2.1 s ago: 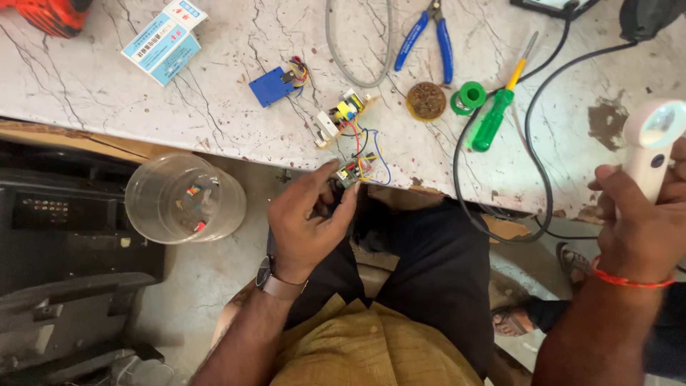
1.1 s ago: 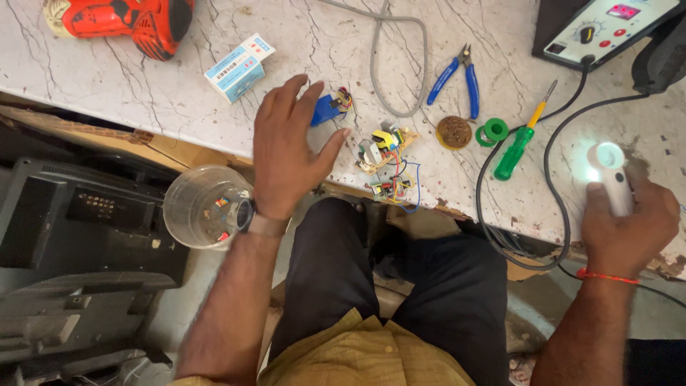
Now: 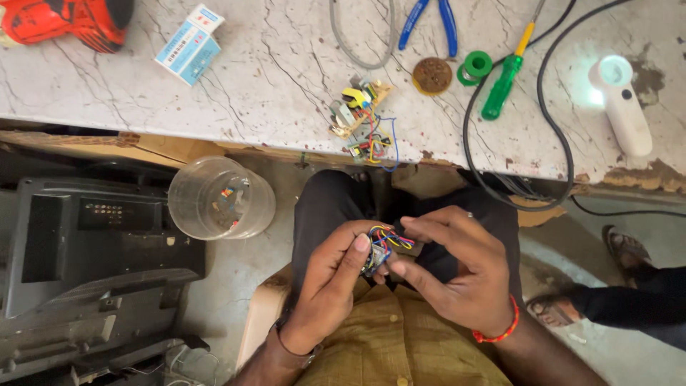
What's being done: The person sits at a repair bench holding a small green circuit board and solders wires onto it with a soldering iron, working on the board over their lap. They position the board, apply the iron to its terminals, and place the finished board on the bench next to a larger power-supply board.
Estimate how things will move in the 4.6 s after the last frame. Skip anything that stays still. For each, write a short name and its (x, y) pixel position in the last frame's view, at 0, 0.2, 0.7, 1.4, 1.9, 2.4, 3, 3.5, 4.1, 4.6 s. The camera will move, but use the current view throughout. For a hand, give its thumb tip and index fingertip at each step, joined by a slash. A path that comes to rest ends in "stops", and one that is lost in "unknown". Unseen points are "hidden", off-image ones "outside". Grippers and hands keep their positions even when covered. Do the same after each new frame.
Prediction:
small green circuit board with loose colored wires: (376, 253) (386, 260) (399, 260) (392, 259) (384, 260) (379, 261) (373, 262) (372, 268) (348, 253) (373, 261)
blue plastic cover: (370, 269) (384, 272) hidden hidden hidden hidden hidden hidden hidden hidden
left hand: (362, 239)/(388, 234) (376, 241)/(400, 243) (398, 250)/(409, 252) (392, 250)/(402, 250) (392, 249)/(394, 259) (389, 250)/(395, 260) (386, 256)/(396, 260) (397, 271)/(396, 269) (365, 242)/(368, 241) (367, 229)/(393, 234)
right hand: (396, 261)/(408, 220) (410, 252)/(410, 232) (418, 255)/(420, 243) (408, 261)/(406, 235) (406, 259)/(408, 252) (437, 238)/(436, 238) (411, 257)/(408, 257) (412, 255)/(406, 263) (443, 250)/(440, 256) (413, 256)/(422, 219)

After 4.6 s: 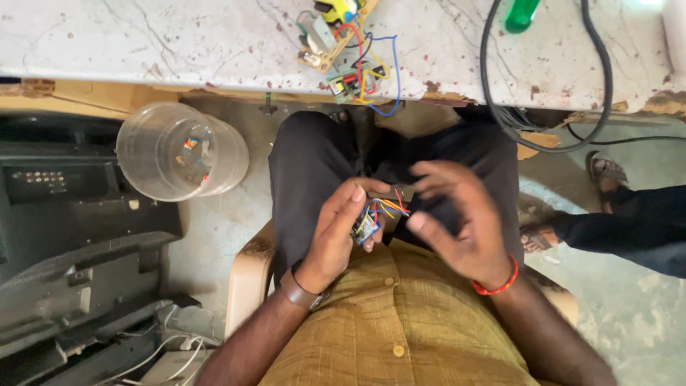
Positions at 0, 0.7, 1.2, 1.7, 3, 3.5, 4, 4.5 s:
small green circuit board with loose colored wires: (367, 225) (379, 235) (377, 240) (374, 229) (371, 191) (375, 202) (362, 201) (349, 212)
blue plastic cover: hidden hidden hidden hidden (362, 191) (370, 206) (351, 191) hidden
left hand: (357, 189)/(387, 191) (402, 232)/(397, 248) (383, 212)/(395, 240) (370, 198)/(404, 205) (371, 205)/(373, 160) (386, 212)/(384, 186) (363, 189)/(364, 172) (326, 169)/(354, 184)
right hand: (413, 216)/(422, 172) (469, 242)/(490, 241) (404, 248)/(401, 219) (482, 191)/(494, 188) (423, 210)/(425, 205) (405, 205)/(407, 200) (417, 251)/(411, 246) (403, 303)/(391, 287)

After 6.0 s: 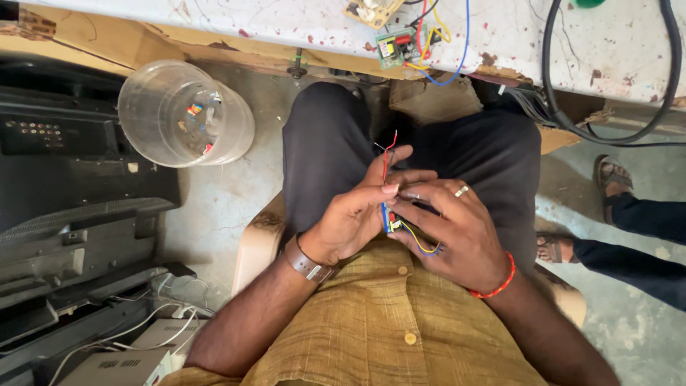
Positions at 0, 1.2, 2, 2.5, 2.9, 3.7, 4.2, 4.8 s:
small green circuit board with loose colored wires: (392, 219) (406, 220) (411, 236) (409, 245) (406, 245) (403, 251) (407, 243) (406, 230)
blue plastic cover: (385, 218) (401, 216) (406, 232) (403, 239) (400, 239) (396, 254) (399, 242) (399, 229)
left hand: (389, 187)/(412, 148) (396, 234)/(412, 193) (397, 249)/(411, 198) (394, 255)/(409, 213) (389, 254)/(403, 217) (395, 239)/(405, 228) (391, 233)/(401, 216) (393, 226)/(404, 201)
right hand: (393, 237)/(393, 206) (407, 242)/(413, 214) (406, 255)/(413, 221) (406, 264)/(410, 232) (406, 264)/(409, 229) (403, 272)/(405, 236) (410, 259)/(415, 225) (409, 247)/(413, 213)

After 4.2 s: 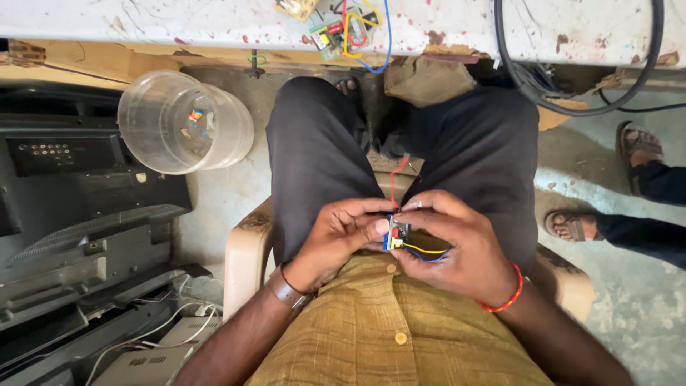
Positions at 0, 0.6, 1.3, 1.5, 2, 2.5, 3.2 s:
small green circuit board with loose colored wires: (398, 234) (395, 221) (396, 217) (408, 212) (425, 201) (428, 217) (376, 172)
blue plastic cover: (387, 234) (386, 220) (389, 216) (384, 208) outside stops
left hand: (383, 225)/(394, 206) (382, 217)/(394, 191) (388, 216)/(397, 191) (377, 209)/(386, 185) outside (390, 259)/(393, 200) (376, 190)/(375, 166)
right hand: (398, 250)/(400, 216) (398, 238)/(397, 204) (391, 241)/(389, 201) (402, 234)/(408, 192) (416, 221)/(429, 179) (464, 229)/(413, 190) (430, 184)/(392, 180)

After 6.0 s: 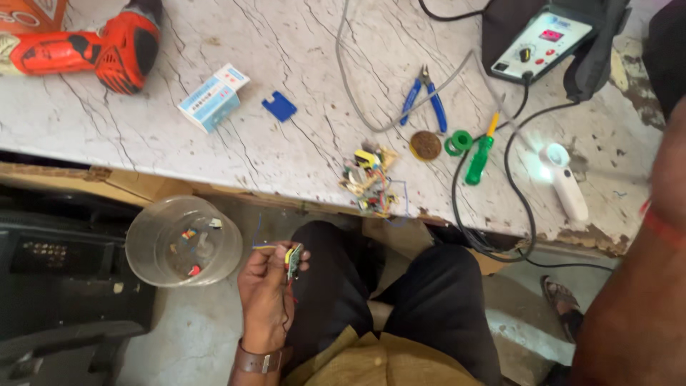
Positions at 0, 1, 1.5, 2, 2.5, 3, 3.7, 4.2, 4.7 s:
small green circuit board with loose colored wires: (293, 262) (380, 262) (431, 297) (435, 301) (438, 301) (425, 298) (385, 269) (392, 278) (409, 310)
blue-handled soldering iron: hidden (561, 224) (473, 257) (481, 262) (488, 262) (465, 271) (506, 316) (515, 319) (514, 324)
left hand: (282, 249)/(290, 248) (370, 246)/(378, 243) (421, 285)/(424, 282) (423, 290)/(426, 287) (425, 294)/(427, 287) (415, 289)/(415, 285) (370, 248)/(375, 248) (380, 262)/(384, 262) (393, 304)/(403, 303)

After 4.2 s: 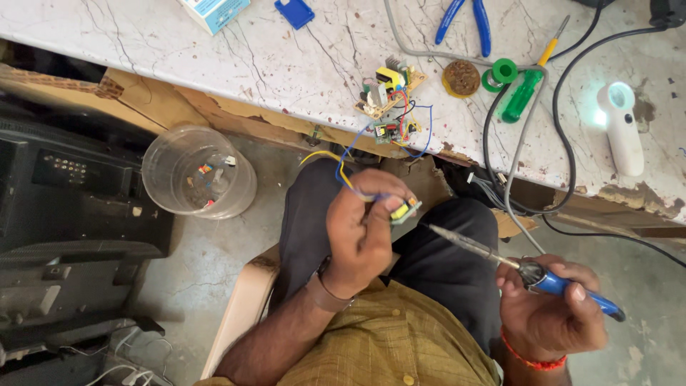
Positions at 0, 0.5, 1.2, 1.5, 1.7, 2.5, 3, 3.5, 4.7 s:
small green circuit board with loose colored wires: (404, 211) (418, 246) (400, 223) (397, 214) (397, 212) (400, 211) (402, 212) (403, 211) (397, 212)
blue-handled soldering iron: (533, 276) (531, 280) (505, 276) (504, 271) (503, 270) (513, 266) (508, 261) (508, 258) (493, 264)
left hand: (393, 193)/(397, 194) (402, 239)/(413, 237) (388, 199)/(391, 198) (384, 189)/(391, 189) (384, 186)/(391, 186) (387, 187)/(392, 185) (389, 190)/(393, 187) (388, 191)/(394, 189) (384, 193)/(390, 194)
right hand: (577, 297)/(555, 282) (575, 292)/(551, 281) (544, 295)/(526, 277) (537, 293)/(526, 275) (535, 291)/(524, 273) (533, 285)/(533, 272) (540, 276)/(524, 271) (543, 273)/(526, 267) (524, 273)/(504, 274)

